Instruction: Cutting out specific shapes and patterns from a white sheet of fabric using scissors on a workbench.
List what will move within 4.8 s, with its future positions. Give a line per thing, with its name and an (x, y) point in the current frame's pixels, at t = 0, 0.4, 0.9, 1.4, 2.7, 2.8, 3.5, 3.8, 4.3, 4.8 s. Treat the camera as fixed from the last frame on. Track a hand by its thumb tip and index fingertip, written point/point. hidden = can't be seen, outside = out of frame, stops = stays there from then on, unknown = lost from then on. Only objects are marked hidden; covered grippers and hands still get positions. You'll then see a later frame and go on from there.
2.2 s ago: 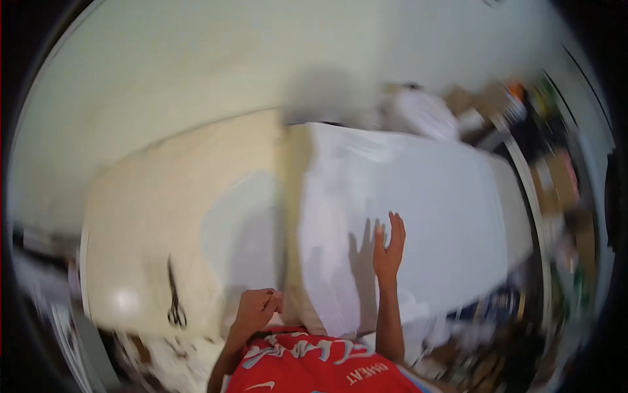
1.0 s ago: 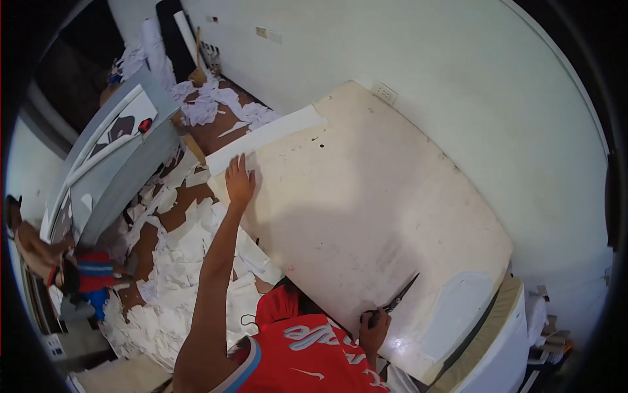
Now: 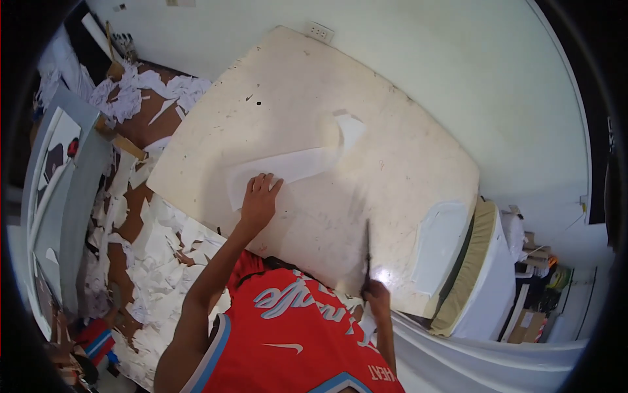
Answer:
large black scissors: (368, 267) (329, 240) (328, 219) (335, 213) (355, 208) (354, 209) (353, 237) (355, 287) (334, 192) (350, 242)
right hand: (363, 291)/(367, 281) (339, 262)/(337, 263) (332, 230)/(335, 242) (339, 225)/(341, 237) (355, 220)/(361, 233) (353, 221)/(358, 234) (365, 251)/(354, 265) (364, 288)/(354, 296) (338, 209)/(342, 223) (357, 262)/(353, 271)

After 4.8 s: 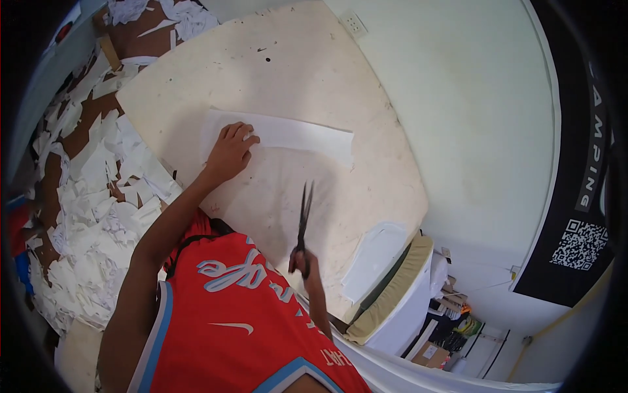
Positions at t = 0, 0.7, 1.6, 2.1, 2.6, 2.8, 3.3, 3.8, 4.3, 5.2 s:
large black scissors: (302, 232) (301, 161) (283, 218) (285, 219) (275, 226) (276, 180) (282, 259) (269, 197) (279, 247) (279, 246)
left hand: (246, 151)/(255, 141) (246, 151)/(255, 143) (239, 147)/(245, 134) (239, 145)/(244, 133) (232, 153)/(237, 136) (231, 154)/(234, 137) (229, 153)/(237, 132) (225, 155)/(235, 136) (229, 152)/(235, 138) (228, 150)/(234, 134)
right hand: (301, 253)/(293, 260) (279, 191)/(283, 200) (283, 237)/(282, 247) (280, 244)/(283, 249) (270, 246)/(272, 252) (259, 215)/(270, 220) (282, 280)/(279, 277) (254, 231)/(261, 236) (276, 268)/(275, 269) (277, 269)/(281, 273)

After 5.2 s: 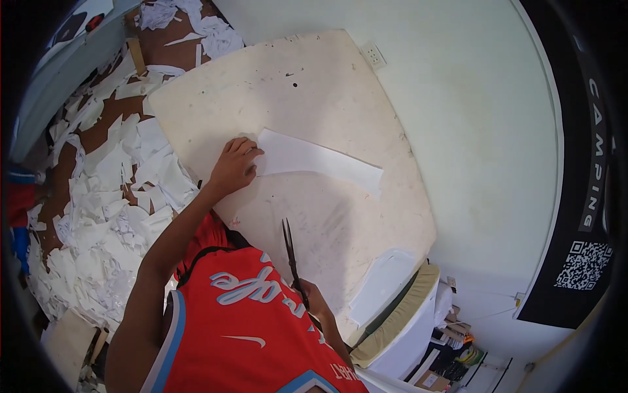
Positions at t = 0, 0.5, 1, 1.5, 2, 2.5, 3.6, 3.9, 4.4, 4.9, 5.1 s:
large black scissors: (292, 264) (278, 222) (306, 301) (323, 254) (300, 303) (324, 261) (312, 287) (299, 292) (314, 286) (303, 290) (306, 295)
long white fabric strip: (311, 158) (310, 156) (302, 185) (302, 188) (299, 183) (297, 181) (289, 172) (293, 169) (290, 167) (320, 173) (322, 177)
left hand: (251, 167)/(259, 152) (252, 167)/(256, 152) (245, 161)/(257, 152) (289, 202)/(297, 196) (300, 202)/(308, 191) (311, 215)/(322, 206) (308, 218)/(318, 211) (309, 219)/(321, 212) (309, 218)/(319, 210) (301, 218)/(315, 218) (301, 217)/(312, 218)
right hand: (290, 286)/(293, 291) (273, 248)/(281, 255) (300, 317)/(298, 320) (308, 267)/(302, 277) (291, 308)/(288, 313) (303, 272)/(302, 282) (292, 304)/(294, 309) (287, 300)/(286, 307) (293, 303)/(298, 306) (291, 309)/(291, 311) (290, 311)/(292, 317)

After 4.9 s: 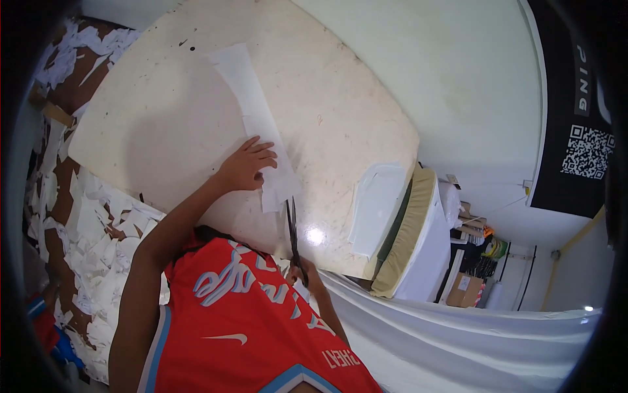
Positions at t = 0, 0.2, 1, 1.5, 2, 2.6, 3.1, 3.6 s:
large black scissors: (294, 245) (300, 248) (291, 235) (299, 248) (282, 222) (300, 222) (311, 231) (303, 218)
long white fabric strip: (257, 120) (261, 123) (289, 155) (290, 159) (288, 163) (290, 162) (284, 165) (285, 169)
left hand: (257, 174)/(271, 168) (257, 174)/(268, 169) (249, 174)/(273, 170) (241, 184)/(273, 171) (237, 187)/(272, 166) (236, 187)/(272, 166) (228, 184)/(263, 167) (263, 182)/(289, 161)
right hand: (290, 269)/(292, 269) (291, 271)/(296, 275) (295, 262)/(297, 262) (303, 272)/(309, 274) (289, 249)/(295, 254) (303, 248)/(306, 252) (314, 252)/(318, 258) (305, 243)/(311, 246)

